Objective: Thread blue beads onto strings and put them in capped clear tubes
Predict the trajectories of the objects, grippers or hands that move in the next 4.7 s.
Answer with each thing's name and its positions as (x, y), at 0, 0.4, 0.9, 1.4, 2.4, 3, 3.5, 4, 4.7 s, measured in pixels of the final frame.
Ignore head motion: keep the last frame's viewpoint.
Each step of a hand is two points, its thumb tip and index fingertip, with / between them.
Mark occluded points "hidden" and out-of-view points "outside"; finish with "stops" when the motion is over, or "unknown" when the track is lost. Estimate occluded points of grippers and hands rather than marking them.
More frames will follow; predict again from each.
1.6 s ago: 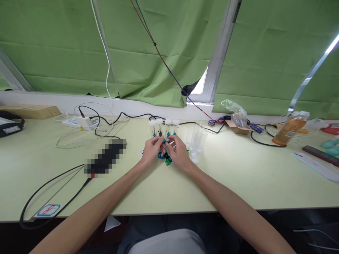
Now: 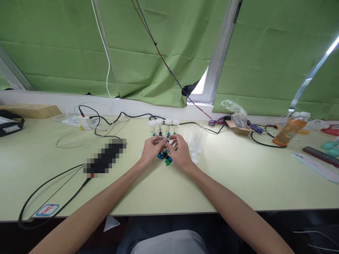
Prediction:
clear plastic tube with white end cap: hidden hidden hidden hidden hidden (196, 131) (197, 119) (185, 99) (166, 143)
blue bead on a string: (167, 142) (169, 144) (171, 145) (173, 146) hidden hidden hidden hidden (176, 144)
left hand: (168, 139)/(166, 141) (173, 145)/(170, 149) (173, 147)/(174, 147) (168, 143)/(170, 141) (183, 115)/(183, 115) (194, 124)/(199, 123) (197, 115)/(196, 114) (195, 90)/(188, 84) (170, 143)/(167, 132)
right hand: (168, 143)/(169, 139) (173, 138)/(171, 139) (175, 137)/(173, 140) (176, 137)/(174, 140) (172, 140)/(169, 143) (169, 143)/(168, 146) (168, 142)/(167, 145) (169, 142)/(169, 145) (178, 135)/(176, 138)

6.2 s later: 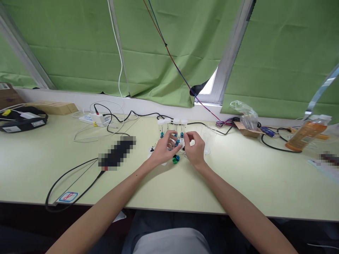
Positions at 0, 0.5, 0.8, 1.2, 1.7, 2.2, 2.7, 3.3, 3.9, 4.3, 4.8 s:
clear plastic tube with white end cap: (172, 146) (171, 149) (171, 149) (170, 151) (170, 150) (171, 152) (171, 153) (172, 155) stops
right hand: (187, 134)/(185, 137) (184, 136)/(183, 137) (183, 136)/(182, 137) (179, 137)/(181, 139) (180, 137)/(181, 138) (181, 137)/(182, 134) stops

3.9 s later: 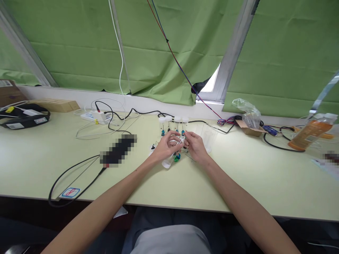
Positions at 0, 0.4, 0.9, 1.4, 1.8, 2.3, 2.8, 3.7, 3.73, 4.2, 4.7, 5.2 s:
blue bead on a string: hidden hidden hidden (178, 153) (178, 152) (178, 148) (175, 148) (174, 148) (174, 148) (173, 150) (171, 151) (170, 152)
left hand: (184, 144)/(181, 136) (184, 145)/(181, 136) (184, 145)/(181, 136) (185, 144)/(182, 137) (185, 141)/(182, 138) (182, 138)/(180, 138) (180, 136)/(178, 138) stops
right hand: (184, 131)/(186, 136) (183, 132)/(186, 136) (183, 133)/(186, 136) (182, 133)/(184, 138) (182, 135)/(185, 137) (182, 135)/(186, 139) (186, 131)/(186, 139) (187, 132)/(186, 141) (187, 132)/(186, 141) (187, 132)/(185, 142) stops

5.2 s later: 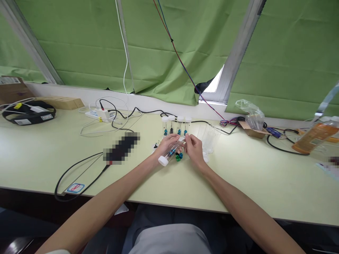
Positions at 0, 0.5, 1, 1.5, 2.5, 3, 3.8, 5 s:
clear plastic tube with white end cap: (171, 152) (171, 152) (169, 144) (168, 142) stops
blue bead on a string: (173, 151) (171, 154) hidden hidden hidden (169, 143) stops
left hand: (181, 137)/(180, 137) (182, 138)/(180, 136) (180, 135)/(174, 130) stops
right hand: (186, 134)/(186, 144) (186, 134)/(186, 145) (184, 137)/(182, 141) (184, 147)/(178, 144) (182, 148)/(178, 146) (181, 147)/(177, 146) (182, 145)/(178, 145) (181, 143)/(178, 143)

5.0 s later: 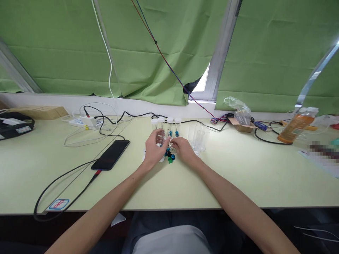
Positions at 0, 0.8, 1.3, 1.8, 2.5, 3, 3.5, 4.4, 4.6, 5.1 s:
clear plastic tube with white end cap: (160, 143) (165, 145) (166, 146) (165, 146) (160, 143) (163, 142) (176, 135) (174, 139) (169, 139) (162, 143)
blue bead on a string: (159, 145) hidden hidden hidden (160, 145) (165, 146) (175, 139) (175, 141) (172, 141) (167, 145)
left hand: (170, 138)/(165, 131) (173, 143)/(171, 136) (175, 144)/(173, 137) (174, 143)/(171, 135) (170, 138)/(164, 130) (166, 135)/(161, 130) (152, 148)/(147, 150) (148, 123)/(154, 127) (149, 129)/(155, 133) (150, 131)/(157, 136)
right hand: (173, 145)/(170, 145) (183, 131)/(180, 131) (180, 133)/(178, 132) (177, 135)/(175, 134) (177, 135)/(174, 133) (163, 150)/(164, 136) (171, 139)/(174, 130) (168, 142)/(169, 136) (166, 144)/(166, 137) (163, 149)/(162, 139)

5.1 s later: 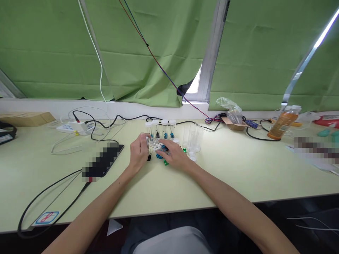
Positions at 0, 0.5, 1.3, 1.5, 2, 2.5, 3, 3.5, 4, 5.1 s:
left hand: (144, 135)/(151, 139) (146, 136)/(151, 142) (148, 138)/(150, 143) (150, 139)/(150, 143) (148, 137)/(150, 144) (149, 137)/(150, 144) (150, 138)/(152, 144) (150, 138)/(152, 145) (150, 138)/(152, 145) (148, 135)/(154, 143)

